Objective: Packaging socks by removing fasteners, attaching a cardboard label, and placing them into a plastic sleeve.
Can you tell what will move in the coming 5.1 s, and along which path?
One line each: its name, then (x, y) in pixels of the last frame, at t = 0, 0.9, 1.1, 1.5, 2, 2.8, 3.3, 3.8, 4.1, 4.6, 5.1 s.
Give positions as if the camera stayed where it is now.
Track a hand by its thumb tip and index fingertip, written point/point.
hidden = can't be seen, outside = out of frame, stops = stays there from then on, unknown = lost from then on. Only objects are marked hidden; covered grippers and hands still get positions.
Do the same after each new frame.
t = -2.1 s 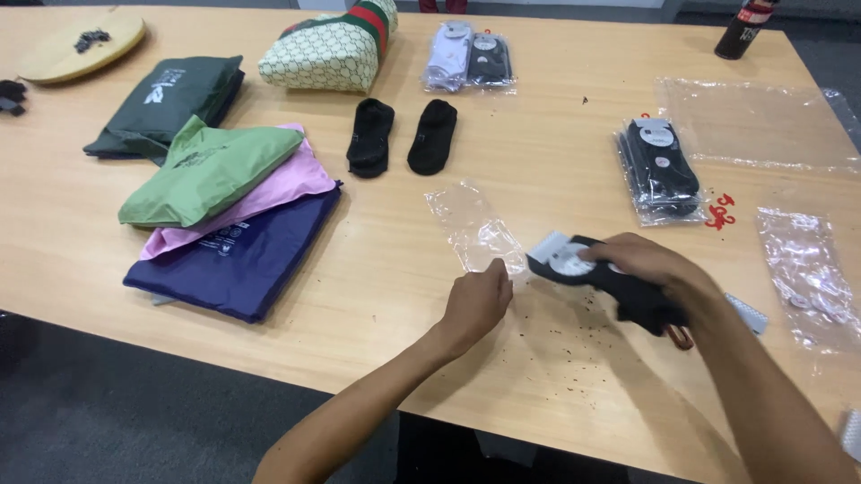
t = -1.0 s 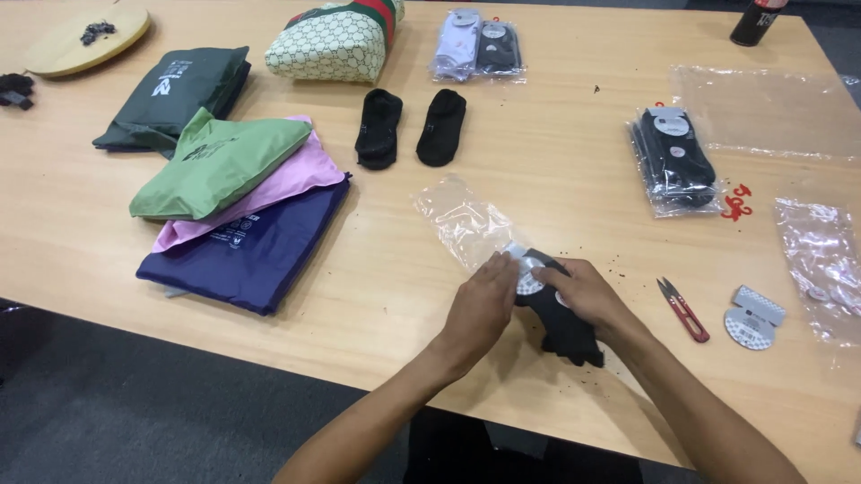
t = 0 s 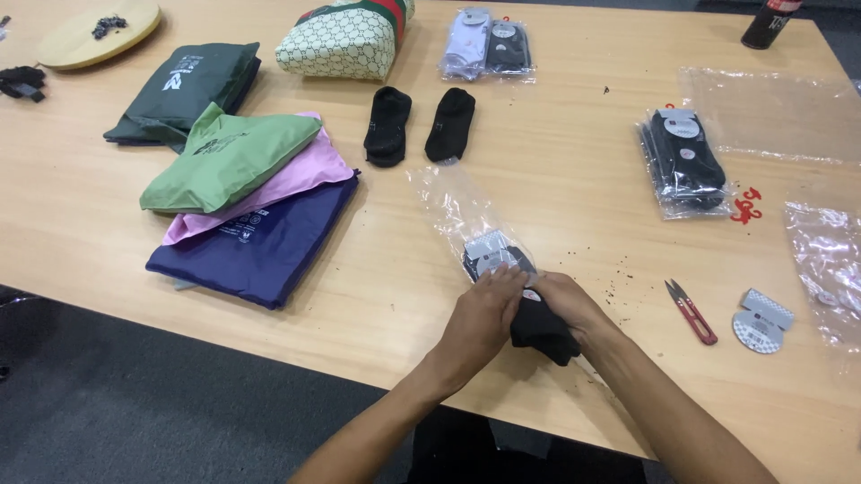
black socks with cardboard label: (522, 296) (498, 284) (494, 281) (496, 290) (493, 302) (487, 296) (492, 290) (497, 294) (498, 296) (487, 288) (484, 284)
clear plastic sleeve: (468, 229) (456, 239) (462, 246) (467, 261) (465, 270) (456, 271) (465, 274) (477, 276) (478, 277) (468, 273) (468, 275)
left hand: (521, 292)/(530, 274) (495, 289)/(505, 267) (512, 298)/(519, 277) (431, 299)/(430, 291) (493, 302)/(473, 288) (494, 285)/(493, 287) (513, 288)/(506, 283) (497, 282)/(509, 285) (507, 290)/(511, 287) (512, 292)/(501, 286) (520, 282)/(514, 280)
right hand: (519, 274)/(519, 285) (493, 279)/(492, 277) (502, 280)/(500, 276) (500, 295)/(497, 290) (491, 293)/(498, 305) (503, 293)/(513, 263) (503, 297)/(509, 284) (511, 296)/(519, 295) (510, 298)/(521, 302) (512, 302)/(530, 268) (511, 297)/(529, 264)

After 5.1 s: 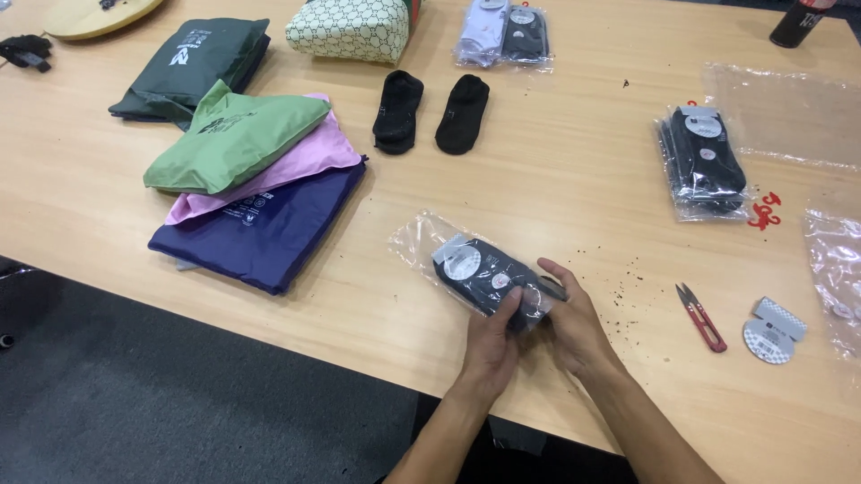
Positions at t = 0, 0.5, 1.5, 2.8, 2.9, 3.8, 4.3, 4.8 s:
black socks with cardboard label: (490, 278) (488, 282) (502, 279) (493, 272) (495, 266) (497, 269) (505, 270) (510, 273)
clear plastic sleeve: (474, 269) (474, 276) (489, 270) (501, 276) (502, 271) (506, 272) (512, 274) (522, 277)
left hand: (527, 279)/(521, 276) (543, 297)/(546, 287) (510, 277)/(509, 273) (524, 279)/(526, 273) (522, 277)/(526, 275) (504, 266)/(502, 263) (519, 269)/(515, 264) (483, 259)/(504, 258)
right hand: (517, 293)/(537, 260) (520, 296)/(530, 251) (520, 292)/(524, 290) (533, 278)/(537, 284) (530, 298)/(532, 295) (529, 291)/(530, 287) (526, 291)/(528, 292) (574, 285)/(570, 288)

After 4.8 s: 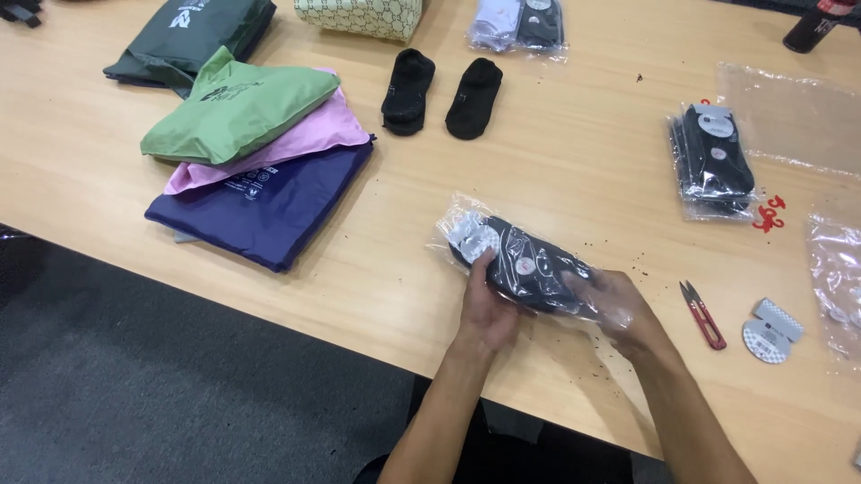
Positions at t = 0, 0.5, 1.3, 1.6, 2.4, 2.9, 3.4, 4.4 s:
black socks with cardboard label: (518, 262) (517, 265) (503, 254) (502, 249) (510, 254) (505, 259) (509, 313) (574, 209)
clear plastic sleeve: (530, 266) (539, 271) (529, 268) (524, 265) (523, 272) (519, 279) (513, 342) (569, 231)
left hand: (493, 246)/(513, 247) (472, 242)/(493, 238) (488, 244)/(495, 240) (490, 233)/(493, 228) (498, 233)/(501, 231) (496, 241)/(499, 238) (526, 301)/(514, 278) (577, 225)/(573, 232)
right hand: (582, 277)/(577, 281) (568, 275)/(564, 270) (561, 282)/(560, 267) (541, 305)/(529, 277) (512, 301)/(522, 275) (507, 317)/(509, 290) (532, 295)/(533, 313) (599, 223)/(584, 224)

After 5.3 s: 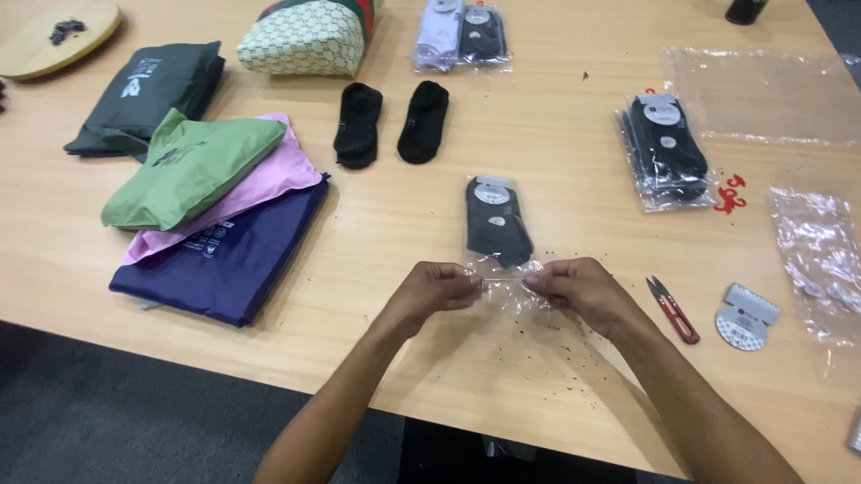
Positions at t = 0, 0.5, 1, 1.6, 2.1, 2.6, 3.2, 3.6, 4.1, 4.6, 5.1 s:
black socks with cardboard label: (496, 222) (482, 231) (493, 253) (496, 291) (536, 328) (548, 352) (548, 358) (482, 280) (473, 255) (469, 259) (477, 266)
clear plastic sleeve: (500, 242) (484, 242) (495, 260) (498, 302) (538, 339) (548, 359) (548, 362) (482, 283) (472, 259) (470, 263) (478, 270)
small red plastic hook: hidden hidden hidden hidden hidden (719, 189) (641, 269) (510, 247) (494, 208) (496, 215) (488, 195)
left hand: (479, 279)/(480, 280) (468, 284)/(466, 284) (473, 298)/(441, 272) (498, 312)/(481, 287) (530, 377)/(499, 310) (542, 397)/(509, 331) (530, 402)/(518, 335) (470, 332)/(448, 267) (465, 290)/(457, 242) (465, 289)/(457, 256) (466, 294)/(462, 272)
right hand: (527, 279)/(526, 286) (521, 265)/(527, 284) (524, 298)/(539, 281) (538, 341)/(552, 308) (753, 199)/(742, 194) (726, 186)/(742, 186) (650, 261)/(636, 270) (518, 244)/(513, 241) (499, 203)/(497, 201) (501, 212)/(499, 211) (494, 184)/(489, 189)

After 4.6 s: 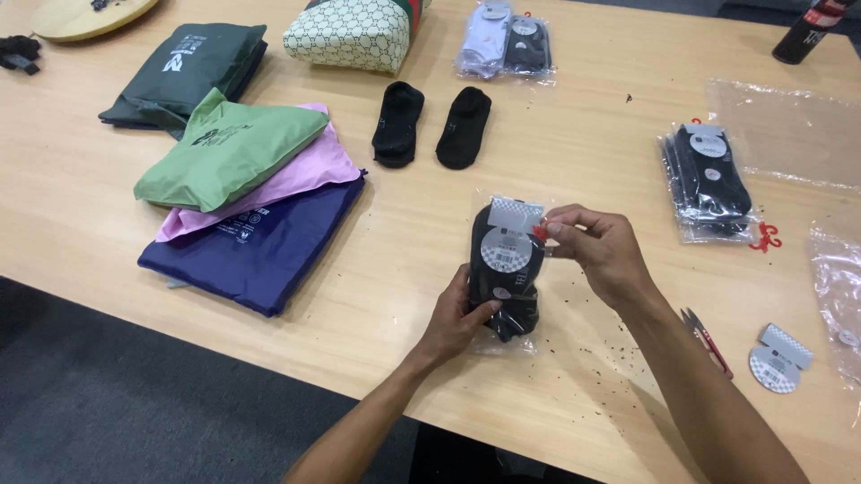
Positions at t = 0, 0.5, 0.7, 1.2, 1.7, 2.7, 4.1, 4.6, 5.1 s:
black socks with cardboard label: (506, 272) (514, 280) (515, 281) (518, 285) (517, 287) (511, 282) (505, 273) (508, 273) (497, 270)
clear plastic sleeve: (506, 276) (514, 284) (515, 285) (518, 288) (517, 291) (511, 288) (505, 278) (507, 279) (496, 276)
small red plastic hook: (541, 231) (542, 212) (536, 216) (544, 224) (528, 224) (531, 216) (543, 215) (539, 210) (521, 218)
left hand: (499, 301)/(493, 267) (500, 307)/(498, 284) (499, 309)/(498, 288) (497, 310)/(499, 286) (502, 312)/(501, 293) (498, 310)/(501, 282) (489, 280)/(494, 270) (523, 284)/(498, 225) (511, 245)/(504, 239)
right hand: (548, 229)/(544, 227) (550, 201)/(542, 205) (540, 206)/(544, 216) (546, 212)/(554, 223) (532, 214)/(529, 217) (543, 218)/(539, 216) (552, 209)/(549, 211) (549, 205)/(548, 209) (528, 214)/(527, 211)

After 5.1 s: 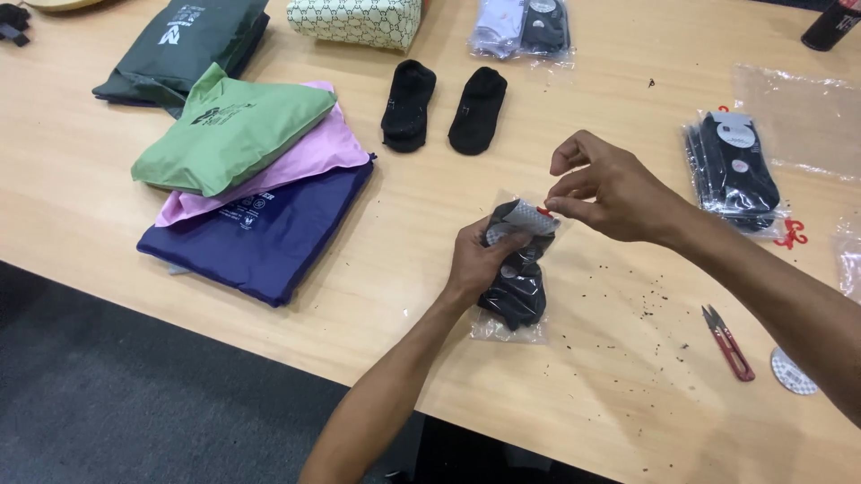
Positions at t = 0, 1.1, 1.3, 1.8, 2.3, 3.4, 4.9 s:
black socks with cardboard label: (517, 263) (526, 252) (525, 252) (524, 252) (527, 248) (631, 278) (575, 384)
clear plastic sleeve: (515, 269) (526, 258) (525, 257) (524, 256) (527, 254) (630, 281) (574, 389)
small red plastic hook: (545, 210) (538, 169) (534, 172) (542, 175) (534, 162) (675, 159) (608, 277)
left hand: (532, 237)/(524, 231) (542, 237)/(531, 232) (530, 226)/(524, 232) (530, 225)/(526, 230) (541, 245)/(528, 232) (664, 276)/(640, 255) (564, 443)/(551, 382)
right hand: (553, 205)/(551, 202) (542, 156)/(543, 163) (539, 160)/(541, 167) (549, 163)/(550, 164) (535, 150)/(536, 152) (636, 342)/(623, 306) (585, 441)/(592, 402)

